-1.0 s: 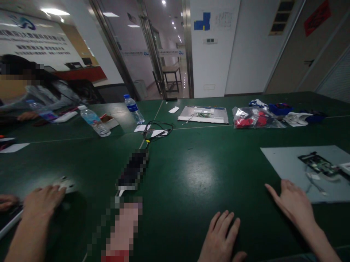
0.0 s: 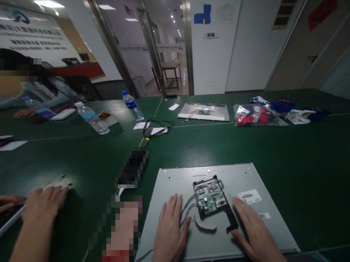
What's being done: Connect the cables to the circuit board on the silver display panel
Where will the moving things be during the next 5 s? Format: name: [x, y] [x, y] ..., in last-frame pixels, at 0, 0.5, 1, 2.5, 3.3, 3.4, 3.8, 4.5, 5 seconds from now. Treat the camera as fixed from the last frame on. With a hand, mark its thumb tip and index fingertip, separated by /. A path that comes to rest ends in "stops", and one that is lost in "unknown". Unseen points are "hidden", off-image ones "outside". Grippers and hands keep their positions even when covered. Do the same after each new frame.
silver display panel: [213, 213] [211, 211] [211, 210] [209, 205] stops
short flat ribbon cable: [205, 228] [205, 228] [205, 228] [205, 228] [204, 229] [204, 230] [214, 217] [211, 203] [213, 199]
long gray wire cable: [185, 211] [185, 211] hidden [189, 197] [189, 201] [189, 202] [190, 199] [191, 189] [191, 189]
left hand: [186, 218]/[182, 197] [187, 213]/[185, 196] [200, 210]/[195, 189] [189, 215]/[192, 213] [187, 215]/[194, 213] [187, 214]/[193, 212] [190, 210]/[193, 209] [190, 199]/[192, 198] [190, 200]/[194, 198]
right hand: [234, 231]/[235, 203] [232, 227]/[229, 205] [228, 234]/[226, 216] [233, 219]/[229, 204] [217, 241]/[208, 232] [220, 241]/[210, 232] [226, 234]/[215, 222] [227, 215]/[219, 206] [219, 220]/[208, 213]

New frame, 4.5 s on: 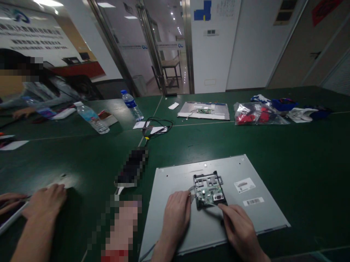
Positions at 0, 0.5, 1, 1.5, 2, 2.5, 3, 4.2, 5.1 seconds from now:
short flat ribbon cable: [211, 205] [212, 201] [210, 209] [211, 211] stops
long gray wire cable: [191, 190] [190, 190] [190, 192] [190, 195] [190, 193] [186, 201] [190, 193] stops
left hand: [189, 199]/[192, 198] [190, 200]/[194, 198] [190, 202]/[195, 198] [192, 213]/[198, 203] [193, 205]/[197, 201] [190, 200]/[194, 198] [192, 203]/[196, 199] [193, 207]/[195, 204] [194, 206]/[197, 203]
right hand: [228, 217]/[219, 207] [219, 222]/[208, 214] [215, 230]/[206, 222] [213, 230]/[207, 224] [214, 229]/[208, 225] [214, 228]/[208, 224] [213, 228]/[208, 224] [216, 229]/[210, 223] [217, 229]/[211, 224]

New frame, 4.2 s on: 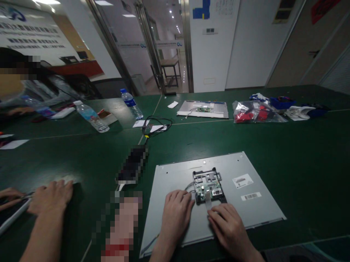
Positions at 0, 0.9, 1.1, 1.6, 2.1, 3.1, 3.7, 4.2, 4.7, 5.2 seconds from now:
long gray wire cable: [188, 188] [189, 187] [189, 188] [184, 195] [183, 197] [187, 190] [187, 190] [186, 191] [187, 190] [183, 196]
left hand: [191, 200]/[193, 198] [192, 199]/[195, 196] [191, 202]/[194, 195] [190, 220]/[193, 212] [189, 216]/[193, 215] [194, 204]/[200, 195] [194, 203]/[199, 195] [193, 203]/[199, 195] [191, 200]/[195, 193] [188, 206]/[190, 202]

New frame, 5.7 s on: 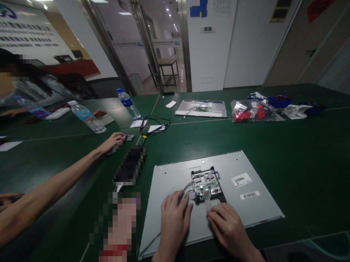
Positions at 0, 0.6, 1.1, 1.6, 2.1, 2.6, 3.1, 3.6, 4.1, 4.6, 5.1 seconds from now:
long gray wire cable: [182, 196] [182, 195] [170, 218] stops
left hand: [189, 204]/[191, 197] [188, 206]/[192, 199] [199, 218]/[205, 210] [213, 231]/[218, 222] [213, 227]/[217, 219] [213, 228]/[217, 219] [214, 229]/[220, 217] [210, 224]/[216, 210] stops
right hand: [212, 219]/[206, 216] [213, 219]/[207, 214] [216, 213]/[209, 205] [208, 196]/[203, 184] [209, 190]/[208, 190] [208, 188]/[207, 190] [209, 189]/[208, 191] stops

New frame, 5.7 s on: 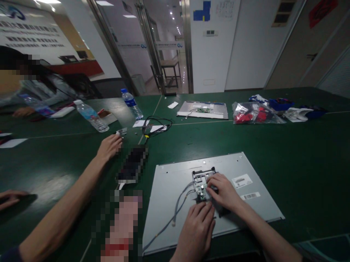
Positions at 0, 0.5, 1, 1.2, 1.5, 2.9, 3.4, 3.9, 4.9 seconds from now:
left hand: [212, 222]/[219, 209] [212, 223]/[219, 210] [212, 222]/[218, 210] [212, 223]/[218, 210] [212, 222]/[219, 210] [213, 224]/[219, 217] stops
right hand: [209, 188]/[209, 190] [208, 188]/[208, 190] [209, 189]/[207, 190] [209, 190]/[207, 191] [208, 194]/[207, 193] [210, 199]/[207, 193] [209, 196]/[206, 190] [208, 191]/[204, 187] [210, 190]/[207, 190]

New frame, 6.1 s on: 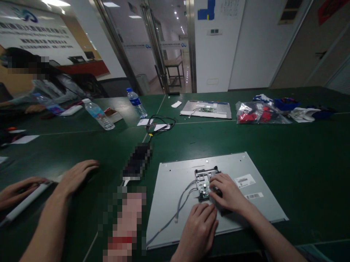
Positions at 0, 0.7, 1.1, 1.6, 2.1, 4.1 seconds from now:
left hand: [216, 222]/[222, 212] [218, 224]/[223, 218] [216, 224]/[223, 217] [216, 218]/[223, 211] [222, 233]/[222, 209] unknown
right hand: [212, 192]/[212, 191] [212, 192]/[210, 190] [211, 191]/[209, 189] [213, 189]/[210, 187] [214, 185]/[211, 179] unknown

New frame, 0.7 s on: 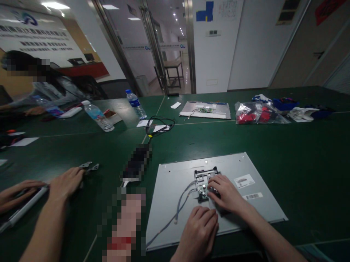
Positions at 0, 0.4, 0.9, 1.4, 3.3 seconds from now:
left hand: [216, 225]/[222, 218] [215, 225]/[221, 218] [215, 219]/[221, 211] [220, 233]/[221, 210] unknown
right hand: [210, 193]/[209, 191] [210, 192]/[208, 190] [212, 190]/[208, 188] [212, 186]/[209, 180] unknown

